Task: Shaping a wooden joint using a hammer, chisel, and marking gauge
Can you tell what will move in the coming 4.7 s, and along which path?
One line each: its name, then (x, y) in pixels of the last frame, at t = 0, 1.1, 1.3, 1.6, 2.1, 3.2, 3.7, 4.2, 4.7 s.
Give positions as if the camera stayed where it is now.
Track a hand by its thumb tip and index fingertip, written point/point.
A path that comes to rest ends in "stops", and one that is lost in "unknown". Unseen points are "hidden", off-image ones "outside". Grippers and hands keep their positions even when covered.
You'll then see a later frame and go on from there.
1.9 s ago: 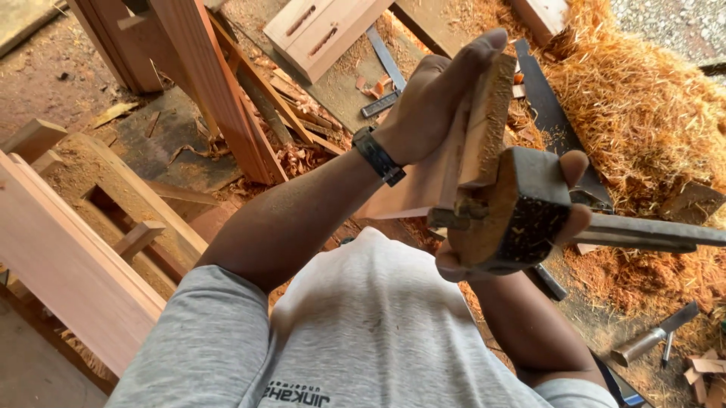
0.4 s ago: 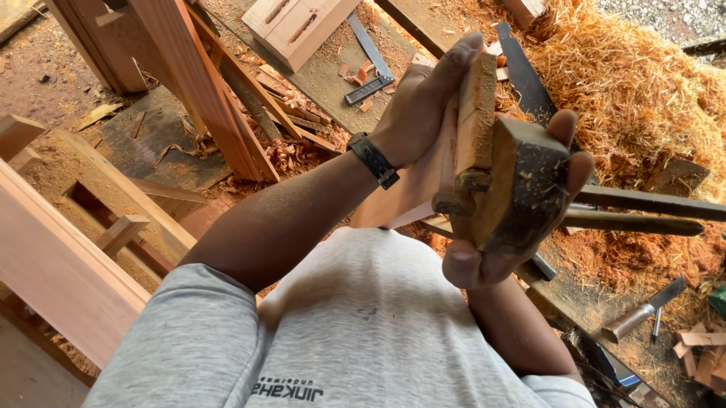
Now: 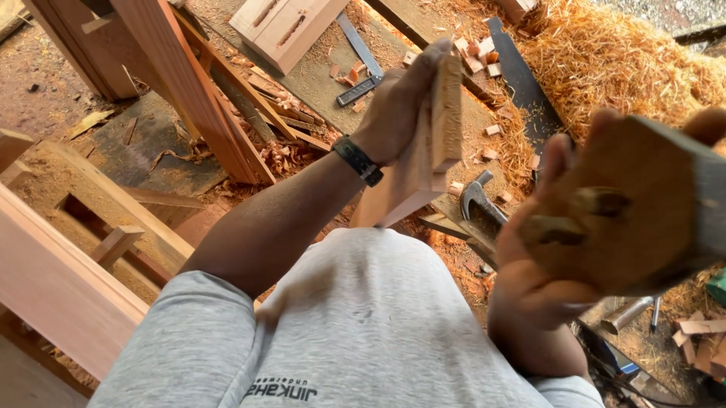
long wooden plank with tenon: (417, 164) (343, 156) (397, 150) (446, 148) (341, 85) (245, 107) (306, 144) (284, 167) (320, 163)
wooden marking gauge: (630, 206) (647, 239) stops
wooden-handled chisel: (631, 313) (631, 313) (631, 313) (631, 313) (631, 313) (631, 313) (631, 313) (631, 313) (671, 279)
left hand: (430, 61)/(448, 103) (269, 130)/(294, 126) (317, 141)/(356, 140) (353, 134)/(397, 141) (317, 195)/(304, 204) (338, 155)/(323, 50) (226, 222)/(225, 151) (288, 214)/(275, 149) (376, 179)/(388, 121)
right hand: (628, 228)/(656, 150) (606, 244)/(640, 251) unknown

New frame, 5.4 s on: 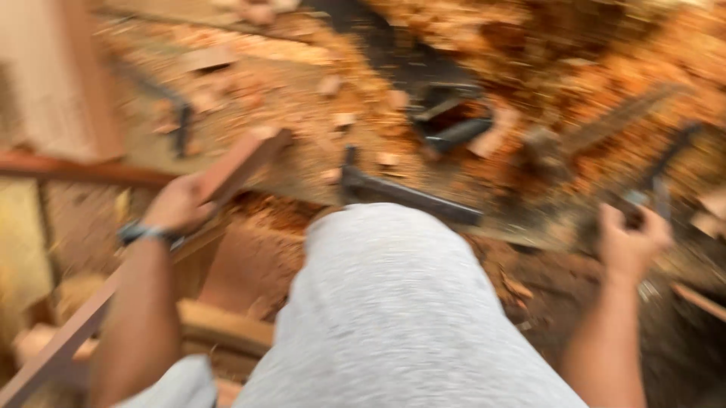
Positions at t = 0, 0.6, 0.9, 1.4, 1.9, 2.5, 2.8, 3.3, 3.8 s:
long wooden plank with tenon: (119, 281) (20, 318) stops
wooden-handled chisel: (647, 188) (301, 181) hidden outside outside outside outside hidden outside
claw hammer: (399, 196) (399, 196) (399, 196) (399, 196) (399, 196) (399, 196) (399, 196) (378, 196) (374, 125)
left hand: (213, 207)/(217, 188) (298, 165)/(260, 102) (207, 48)/(203, 47) (166, 55)/(175, 97) (214, 92)/(205, 110) (234, 101)/(202, 125) (239, 114)/(211, 138) (232, 111)/(200, 129) (228, 107)/(200, 128)
right hand: (611, 205)/(631, 204) (430, 188)/(426, 111) (266, 118)/(290, 77) (374, 167)/(394, 183) (414, 207)/(420, 183) (415, 207)/(421, 183) (416, 207)/(421, 185) (411, 210)/(415, 189) (435, 169)/(441, 112)

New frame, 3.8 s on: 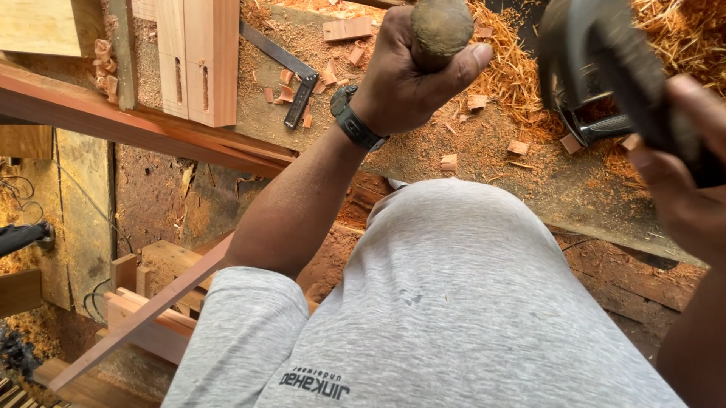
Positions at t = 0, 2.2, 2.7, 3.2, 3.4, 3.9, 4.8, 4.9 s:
claw hammer: (630, 85) hidden (610, 64) (527, 87) (504, 101) (533, 84) (483, 102) (475, 108)
left hand: (490, 48)/(434, 74) (492, 52)/(452, 71) (474, 49)/(467, 59) (461, 78)/(454, 72) (460, 84)/(455, 76) (435, 84)/(422, 62) (385, 68)/(410, 80) (388, 73)/(410, 83)

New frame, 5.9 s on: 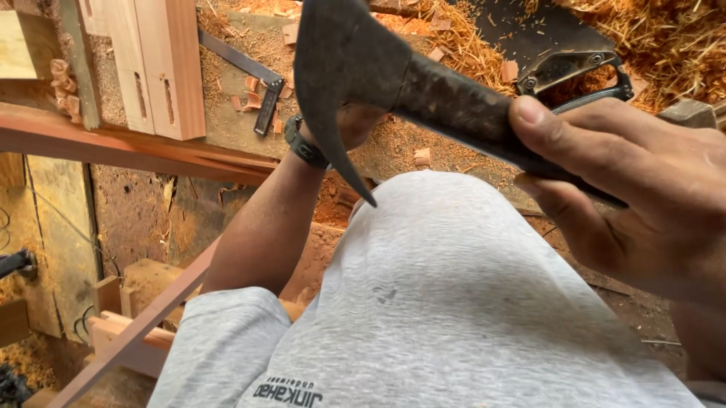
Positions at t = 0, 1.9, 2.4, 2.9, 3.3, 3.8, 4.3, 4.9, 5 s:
long wooden plank with tenon: (198, 270) (198, 270) (198, 270) (198, 270) (220, 256) (244, 261) (259, 256) (244, 269) (243, 271)
wooden-handled chisel: hidden (430, 59) outside outside (262, 169) (306, 204) (328, 209) (339, 199) (339, 198)
claw hammer: (440, 96) (663, 38) (585, 22) (582, 74) (491, 146) (483, 150) stops
left hand: (353, 83)/(359, 77) outside/(479, 8) outside outside/(335, 15) (323, 164)/(307, 161) (344, 192)/(346, 173) (353, 187)/(354, 158) (375, 180)/(364, 151) (366, 174)/(362, 148)
right hand: (529, 173)/(522, 101) (657, 93)/(701, 25) (607, 73)/(624, 12) (596, 135)/(615, 81) (528, 185)/(520, 147) (516, 179)/(507, 144) (516, 178)/(506, 144) (509, 177)/(510, 148) (511, 177)/(512, 147)

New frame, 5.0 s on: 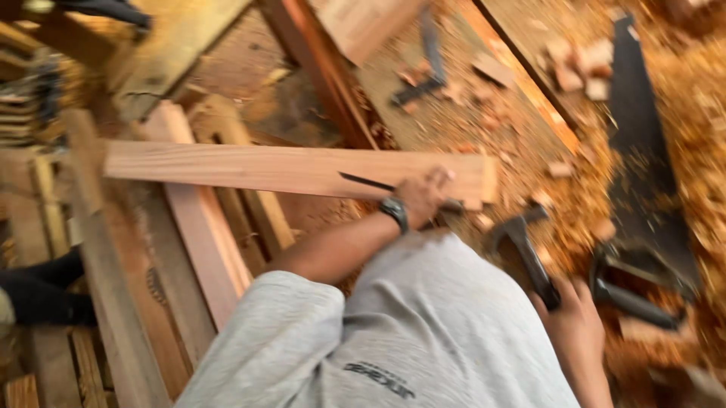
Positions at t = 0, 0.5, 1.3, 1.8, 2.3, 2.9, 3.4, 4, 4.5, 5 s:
long wooden plank with tenon: (301, 170) (292, 173) (294, 149) (381, 127) stops
wooden-handled chisel: (403, 192) (398, 176) (403, 151) (468, 66) (527, 71) (512, 115) (515, 118) (512, 117) (516, 127) (508, 133)
claw hammer: (531, 258) (531, 264) (529, 257) (558, 263) (720, 232) (668, 227) (661, 232) (660, 230) (656, 220) (671, 203)
left hand: (436, 196)/(452, 177) (440, 204)/(432, 202) (431, 191)/(430, 176) (512, 81)/(511, 44) (584, 71)/(582, 56) (571, 97)/(556, 118) (572, 99)/(550, 126) (570, 101)/(546, 127) (574, 110)/(555, 129) (566, 115)/(546, 137)
right hand: (530, 297)/(551, 281) (534, 299)/(550, 275) (539, 297)/(552, 275) (558, 301)/(569, 285) (669, 265)/(688, 273) (647, 267)/(663, 266) (646, 276)/(661, 272) (646, 274)/(661, 267) (646, 262)/(662, 253) (664, 227)/(690, 213)

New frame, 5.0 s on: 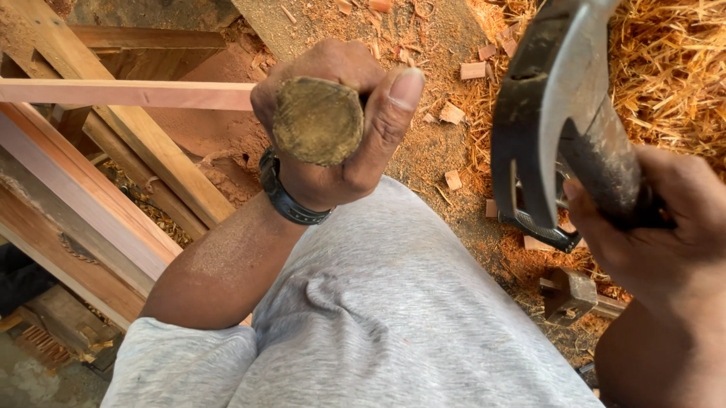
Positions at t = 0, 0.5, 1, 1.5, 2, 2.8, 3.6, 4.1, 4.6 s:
wooden-handled chisel: (319, 120) (322, 110) (335, 116) (355, 121) (336, 120) (338, 135) (327, 125) (265, 117) (201, 157)
claw hammer: (590, 147) (427, 202) (432, 206) (437, 183) (428, 195) (420, 200) (423, 195) (709, 58) outside
left hand: (408, 78)/(390, 109) (403, 104)/(361, 136) (425, 98)/(361, 156) (414, 111)/(378, 139) (407, 94)/(379, 123) (397, 109)/(378, 156) (402, 100)/(375, 145) (265, 102)/(243, 97) (294, 140)/(262, 102)
right hand: (574, 182)/(610, 163) (604, 222)/(641, 92) (567, 245)/(548, 109) (549, 202)/(525, 101) (549, 222)/(518, 116) (523, 246)/(493, 126) (529, 223)/(508, 117) (650, 133)/outside (710, 148)/(710, 214)

